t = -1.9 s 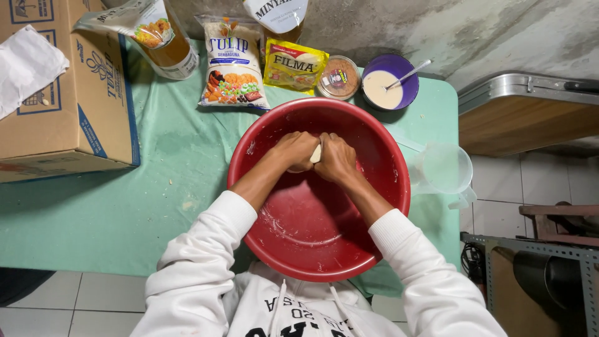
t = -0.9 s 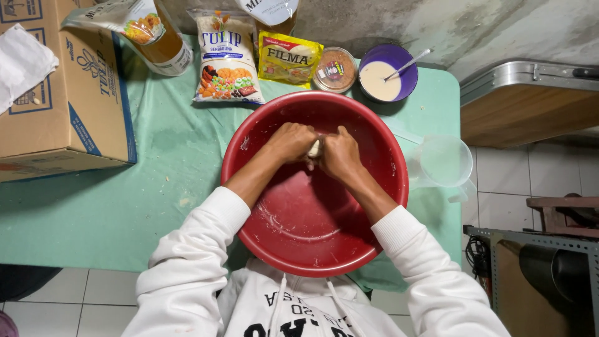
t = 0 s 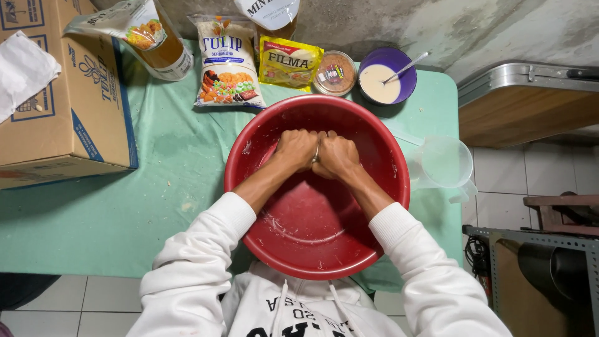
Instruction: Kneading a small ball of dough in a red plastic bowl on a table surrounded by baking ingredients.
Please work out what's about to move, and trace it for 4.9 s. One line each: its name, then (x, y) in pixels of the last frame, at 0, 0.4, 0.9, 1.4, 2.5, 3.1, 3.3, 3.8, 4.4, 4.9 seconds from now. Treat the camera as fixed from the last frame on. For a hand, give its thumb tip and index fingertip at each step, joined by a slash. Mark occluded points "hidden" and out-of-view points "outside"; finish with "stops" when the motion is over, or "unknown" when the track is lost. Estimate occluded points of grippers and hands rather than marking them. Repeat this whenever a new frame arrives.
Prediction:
small ball of pale dough: (316, 154) (314, 156) (317, 154) (324, 156) (317, 164) (315, 169) (334, 183) (324, 167) (332, 160) (316, 165)
left hand: (308, 154)/(309, 144) (304, 167)/(310, 132) (309, 162)/(311, 142) (323, 184)/(320, 127) (323, 123)/(317, 126) (343, 175)/(337, 141) (346, 203)/(340, 184) (367, 168)/(362, 167) (360, 140)/(358, 147) (307, 171)/(312, 138)
right hand: (315, 157)/(324, 147) (321, 172)/(324, 137) (314, 164)/(325, 144) (331, 181)/(337, 150) (283, 160)/(296, 162) (373, 123)/(361, 125) (355, 128)/(349, 134) (368, 125)/(362, 128) (375, 129)/(370, 130) (305, 171)/(324, 138)

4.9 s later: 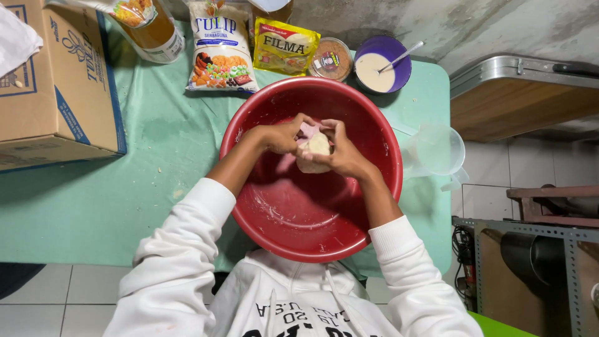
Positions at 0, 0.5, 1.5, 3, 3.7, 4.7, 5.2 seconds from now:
small ball of pale dough: (315, 153) (293, 152) (318, 168) (310, 153) (303, 164) (328, 135) (317, 175)
left hand: (306, 159)/(311, 126) (288, 147)/(290, 145) (325, 189)/(334, 153) (316, 104)/(307, 117) (318, 106)/(309, 106) (330, 146)/(333, 120) (307, 142)/(314, 129)
right hand: (306, 158)/(324, 125) (285, 166)/(298, 136) (343, 132)/(340, 132) (297, 170)/(305, 132) (292, 137)/(302, 137) (343, 101)/(333, 101) (304, 146)/(310, 153)

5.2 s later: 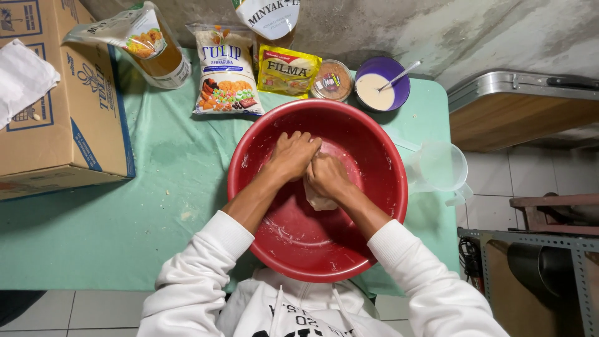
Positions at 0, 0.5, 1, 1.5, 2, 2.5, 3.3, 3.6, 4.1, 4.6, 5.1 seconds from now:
small ball of pale dough: (320, 192) (313, 183) (333, 183) (330, 182) (309, 191) (290, 190) (328, 176) (323, 167) (316, 180) (317, 208) (325, 202)
left hand: (309, 160)/(316, 147) (327, 143)/(315, 129) (334, 198)/(337, 181) (354, 172)/(339, 162) (293, 159)/(305, 151) (294, 145)/(303, 138) (318, 147)/(305, 152) (314, 142)/(300, 150) (329, 146)/(310, 153) (326, 221)/(330, 198) (343, 197)/(336, 192)
right hand: (307, 164)/(313, 170) (320, 142)/(315, 149) (337, 125)/(332, 136) (337, 137)/(339, 142) (313, 208)/(306, 165) (283, 203)/(283, 193) (319, 199)/(325, 163) (309, 166)/(315, 163) (309, 140)/(317, 148) (339, 138)/(337, 139) (343, 135)/(341, 137)

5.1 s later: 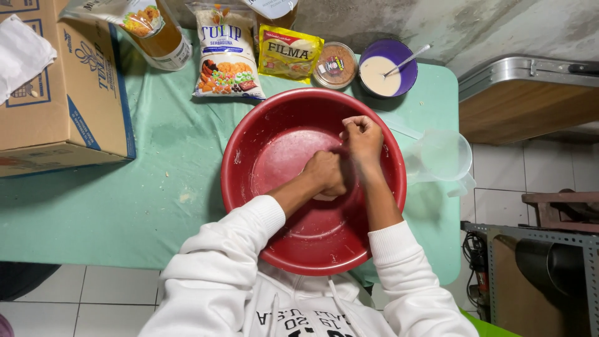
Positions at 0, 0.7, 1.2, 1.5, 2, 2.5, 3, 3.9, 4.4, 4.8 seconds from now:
small ball of pale dough: (326, 189) (302, 178) (304, 168) (304, 162) (300, 179) (315, 170) (318, 170) (324, 170) (313, 173) (315, 153)
left hand: (344, 184)/(338, 179) (306, 128)/(304, 126) (314, 118)/(303, 124) (335, 138)/(324, 126) (330, 196)/(325, 187) (331, 141)/(328, 148) (324, 118)/(317, 121) (356, 164)/(346, 134) (340, 130)/(333, 132) (339, 125)/(333, 125)
right hand: (346, 121)/(344, 123) (291, 178)/(303, 153) (295, 146)/(308, 144) (321, 122)/(316, 130) (333, 128)/(330, 131) (324, 127)/(328, 133) (286, 174)/(283, 162) (322, 176)/(326, 144) (305, 170)/(313, 162) (320, 150)/(324, 135)

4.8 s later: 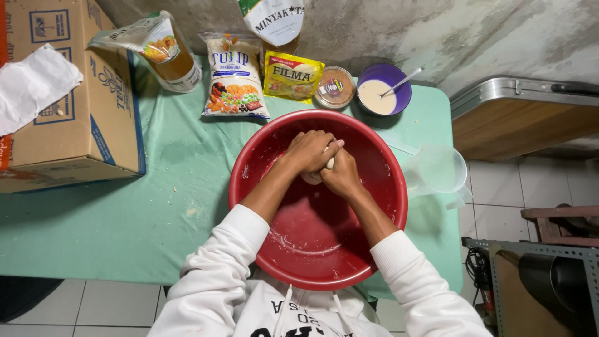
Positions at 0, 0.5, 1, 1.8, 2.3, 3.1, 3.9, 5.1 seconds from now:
small ball of pale dough: (317, 170) (313, 182) hidden hidden (334, 175) hidden hidden (322, 180)
left hand: (340, 144)/(334, 144) (345, 142)/(336, 139) (338, 141)/(328, 140) (345, 169)/(349, 158) (339, 162)/(336, 152) (297, 139)/(305, 139) (353, 214)/(355, 169) (319, 148)/(310, 154)
right hand: (322, 167)/(326, 154) (309, 186)/(312, 179) (291, 174)/(308, 166) (361, 143)/(360, 143) (345, 150)/(343, 146) (268, 177)/(276, 174) (322, 160)/(335, 163) (320, 158)/(327, 162)

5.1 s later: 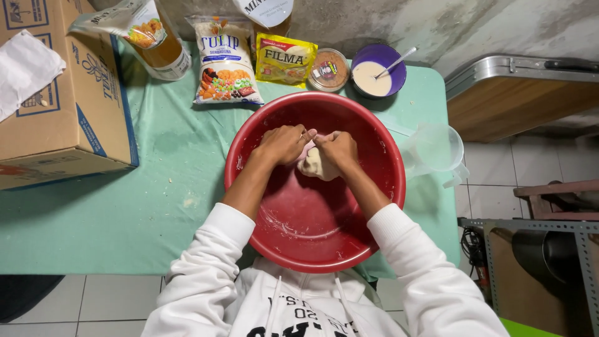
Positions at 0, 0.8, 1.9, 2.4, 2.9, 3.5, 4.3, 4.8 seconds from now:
small ball of pale dough: (317, 163) (301, 183) (300, 193) (321, 182) (303, 193) (322, 171) (325, 172) (309, 169)
left hand: (313, 129)/(304, 137) (312, 121)/(300, 129) (311, 118)/(305, 122) (317, 124)/(312, 127) (314, 133)/(310, 132) (330, 186)/(330, 153) (353, 184)/(352, 179) (309, 168)/(310, 126)
right hand: (315, 140)/(322, 144) (279, 162)/(288, 166) (282, 183)/(292, 178) (311, 199)/(314, 145) (282, 178)/(289, 179) (330, 123)/(334, 130) (342, 116)/(339, 118) (310, 139)/(308, 141)

